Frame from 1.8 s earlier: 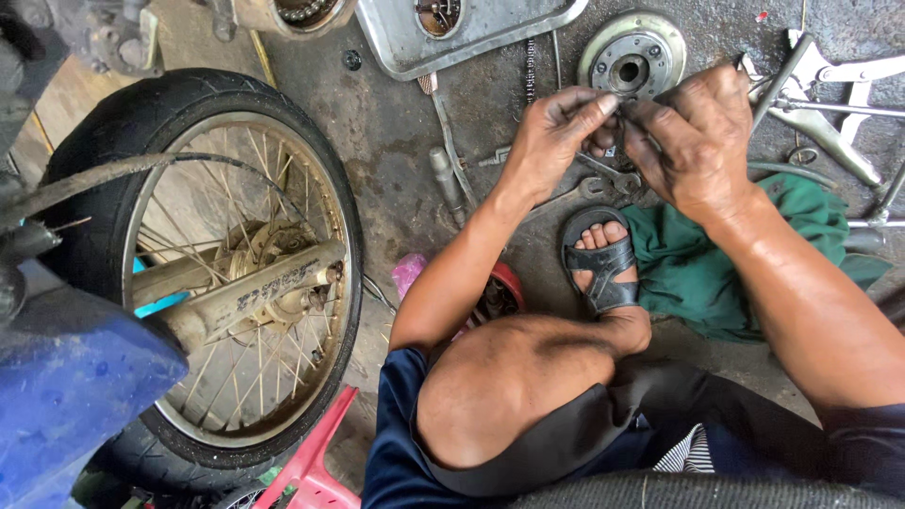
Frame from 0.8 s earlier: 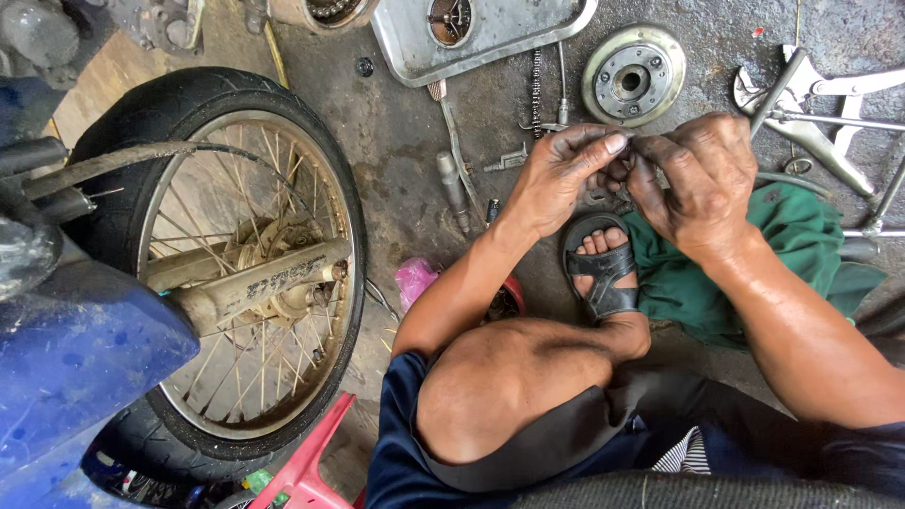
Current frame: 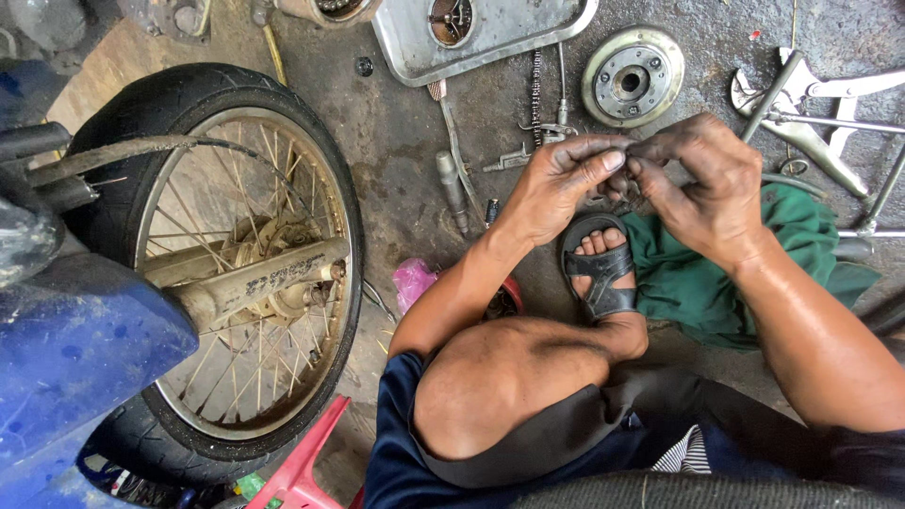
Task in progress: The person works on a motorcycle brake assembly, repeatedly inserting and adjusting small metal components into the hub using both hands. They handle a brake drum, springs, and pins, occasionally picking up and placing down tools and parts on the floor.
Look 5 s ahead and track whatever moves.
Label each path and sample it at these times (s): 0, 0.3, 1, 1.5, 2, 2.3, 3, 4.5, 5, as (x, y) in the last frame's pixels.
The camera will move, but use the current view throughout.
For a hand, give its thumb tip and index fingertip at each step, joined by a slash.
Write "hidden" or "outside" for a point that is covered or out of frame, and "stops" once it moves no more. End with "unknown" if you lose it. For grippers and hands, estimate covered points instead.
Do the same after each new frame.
small metal spring and pin: (626, 153) (629, 155) (634, 168) (634, 154) (629, 137) (623, 113) hidden hidden hidden
left hand: (615, 163)/(629, 145) (619, 166)/(630, 149) (622, 175)/(635, 153) (623, 163)/(630, 142) (620, 144)/(621, 131) (616, 124)/(620, 104) (601, 133)/(618, 102) (583, 123)/(590, 112) (588, 116)/(596, 105)
right hand: (635, 156)/(640, 152) (635, 167)/(642, 148) (643, 173)/(648, 168) (649, 164)/(652, 158) (626, 157)/(635, 144) (628, 121)/(632, 106) (627, 105)/(646, 108) (617, 79)/(627, 72) (621, 72)/(625, 70)

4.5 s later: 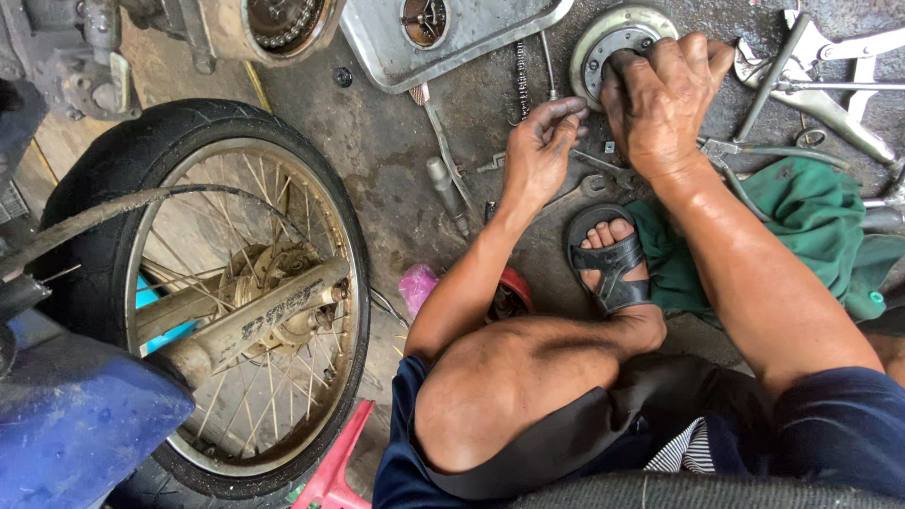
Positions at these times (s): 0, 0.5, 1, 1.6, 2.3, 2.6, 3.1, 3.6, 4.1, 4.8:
left hand: (575, 116)/(583, 103) (580, 109)/(588, 96) (578, 105)/(585, 92) (579, 107)/(583, 93) (578, 105)/(582, 93) (581, 101)/(576, 82) (583, 92)/(577, 67) (586, 93)/(579, 68) (597, 85)/(581, 61) (601, 77)/(583, 55)
right hand: (606, 70)/(617, 61) (610, 62)/(614, 59) (602, 65)/(629, 71) (604, 65)/(623, 68) (602, 66)/(618, 64) (597, 65)/(612, 62) (603, 63)/(610, 61) (602, 64)/(615, 63) (603, 62)/(626, 68) (607, 61)/(634, 71)

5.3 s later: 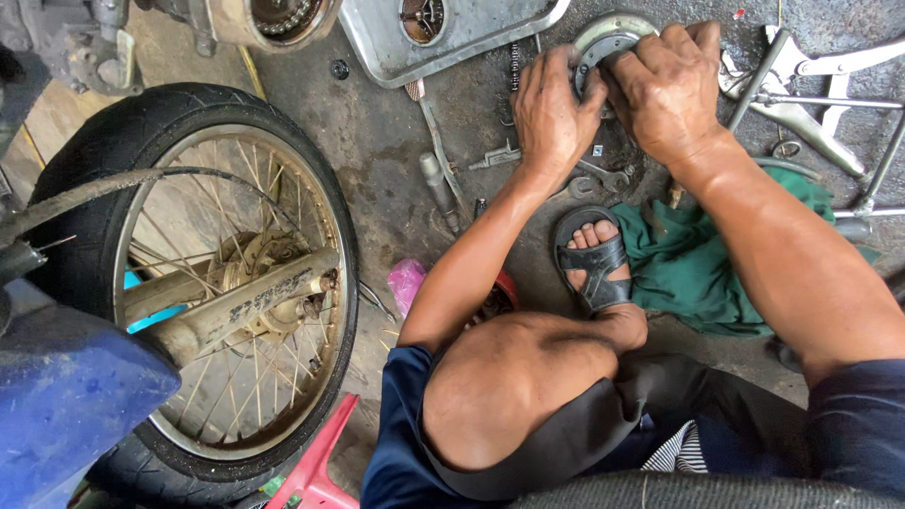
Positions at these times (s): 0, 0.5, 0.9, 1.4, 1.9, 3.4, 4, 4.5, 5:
round metal drum hub: (617, 64) (614, 62) (612, 63) (612, 63) (613, 65) (603, 75) stops
left hand: (594, 78)/(579, 55) (579, 96)/(573, 58) (581, 94)/(573, 59) (583, 93)/(575, 59) (591, 85)/(575, 59) (622, 114)/(592, 78) (604, 114)/(595, 79) (617, 114)/(593, 82) (617, 125)/(594, 87)
right hand: (598, 63)/(634, 79) (605, 59)/(634, 77) (618, 62)/(633, 72) (605, 58)/(639, 55) (608, 67)/(637, 40) (605, 70)/(639, 60) (615, 69)/(639, 43) (612, 69)/(637, 45) (607, 70)/(632, 38)

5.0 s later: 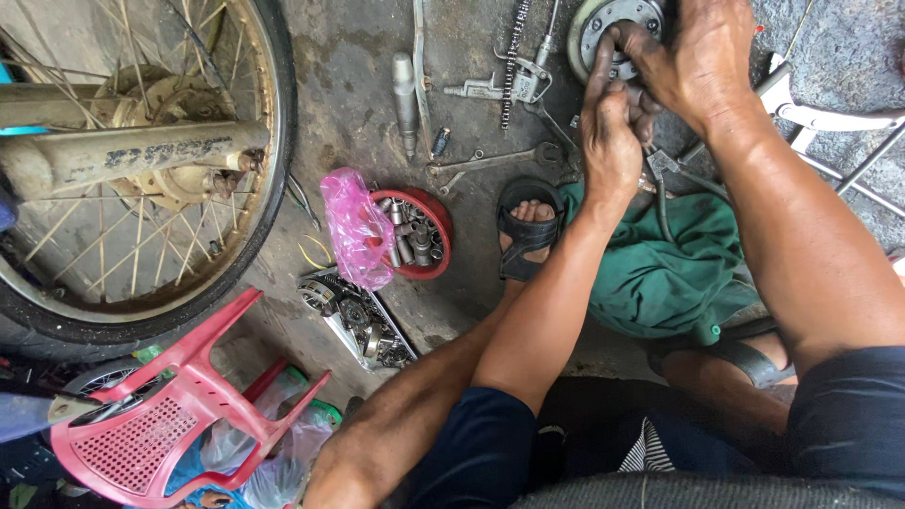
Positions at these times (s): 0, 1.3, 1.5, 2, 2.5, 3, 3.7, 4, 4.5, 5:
small metal spring clip: hidden hidden hidden hidden hidden hidden (581, 183) (591, 192) (615, 183) (651, 173)
left hand: (617, 93)/(610, 42) (580, 46)/outside (602, 89)/outside (598, 94)/outside outside outside (574, 186)/(570, 187) (581, 197)/(583, 193) (616, 173)/(609, 186) (610, 108)/(593, 19)
right hand: (630, 28)/(668, 0) (674, 91)/(688, 52) (668, 90)/(689, 47) (641, 97)/(680, 47) (678, 147)/(698, 128) (658, 143)/(677, 123) (594, 199)/(584, 172) (600, 211)/(600, 196) (613, 199)/(626, 190) (656, 182)/(663, 177)

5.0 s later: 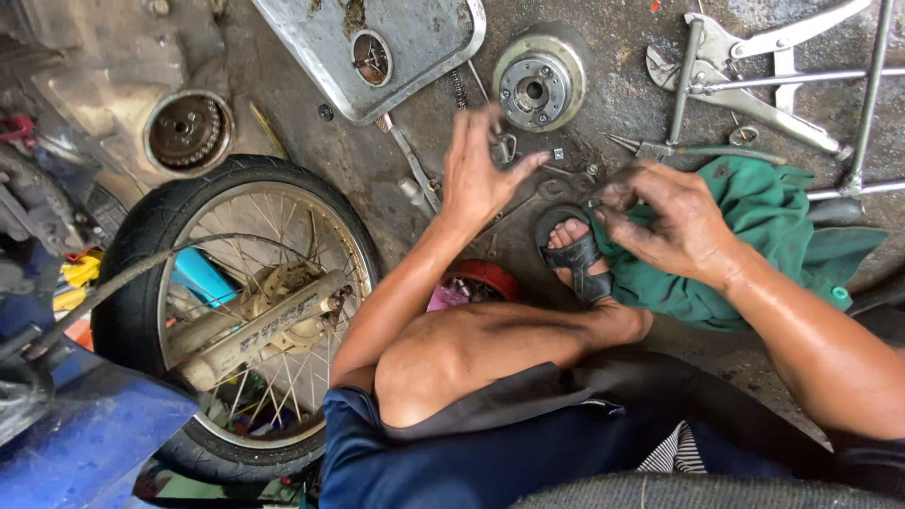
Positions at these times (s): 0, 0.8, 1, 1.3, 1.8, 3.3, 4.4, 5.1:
round metal drum hub: (540, 82) (545, 84) (543, 89) (561, 76) (553, 83) hidden (536, 92) (537, 99)
small metal spring clip: (595, 204) (649, 164) (645, 158) (626, 171) (629, 180) (605, 182) (594, 155) (608, 161)
left hand: (550, 159)/(500, 105) (566, 140)/(534, 50) (568, 141)/(545, 55) (598, 111)/(522, 54) (574, 126)/(535, 51) unknown
right hand: (604, 209)/(609, 202) (656, 169)/(660, 160) (651, 164)/(659, 163) (631, 175)/(640, 171) (634, 187)/(641, 184) (611, 189)/(617, 184) (596, 163)/(609, 156) (612, 168)/(623, 161)

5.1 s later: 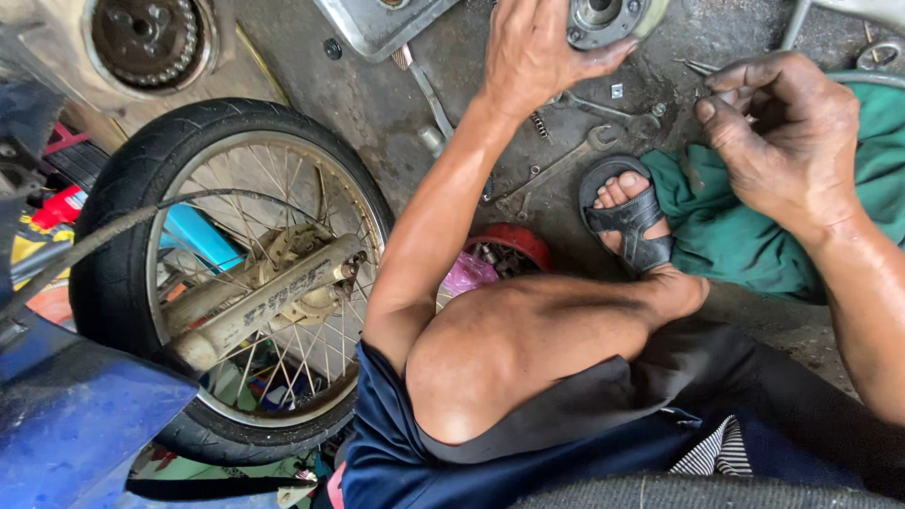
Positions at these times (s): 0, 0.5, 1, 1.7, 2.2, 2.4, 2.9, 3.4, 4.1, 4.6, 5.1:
round metal drum hub: (611, 7) hidden hidden outside outside outside outside stops
small metal spring clip: (703, 92) (689, 100) (702, 81) (713, 84) (684, 76) (644, 68) (606, 74) (593, 63) hidden hidden hidden
right hand: (706, 102)/(725, 91) (694, 109)/(708, 97) (705, 92)/(721, 77) (717, 93)/(736, 82) (704, 76)/(711, 75) (664, 68)/(669, 72) (611, 86)/(622, 82) (598, 76)/(610, 66) (571, 26)/(587, 5) (564, 20)/outside (649, 36)/(654, 20)

